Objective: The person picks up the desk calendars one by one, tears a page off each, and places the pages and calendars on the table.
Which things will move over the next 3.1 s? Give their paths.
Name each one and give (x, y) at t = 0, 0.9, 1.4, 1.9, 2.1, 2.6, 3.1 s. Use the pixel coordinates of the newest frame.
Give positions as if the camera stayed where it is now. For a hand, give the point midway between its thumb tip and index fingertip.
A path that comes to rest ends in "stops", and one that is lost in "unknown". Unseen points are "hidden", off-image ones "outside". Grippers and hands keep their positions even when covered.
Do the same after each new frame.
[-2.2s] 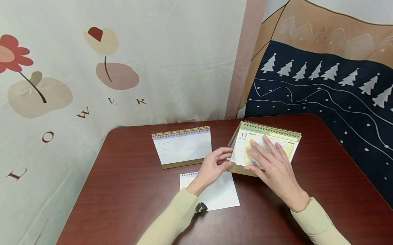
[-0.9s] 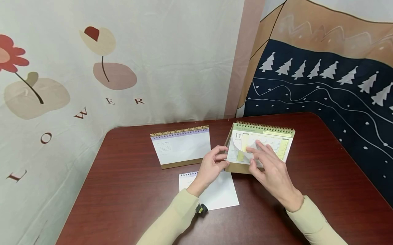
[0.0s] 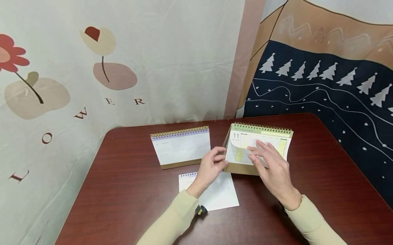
green and yellow November calendar page: (260, 143) (260, 141) (261, 137) (263, 136) (265, 135) (269, 135) (271, 136)
right hand: (245, 156) (264, 141) (272, 133) (274, 128) (275, 126) (279, 122) (281, 121)

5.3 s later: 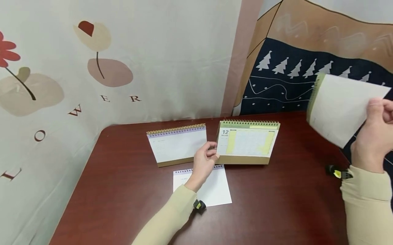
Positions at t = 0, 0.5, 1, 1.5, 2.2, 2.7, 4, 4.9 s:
green and yellow November calendar page: hidden (320, 133) (297, 149) (274, 158) (258, 173) (261, 178) (255, 181) (254, 181)

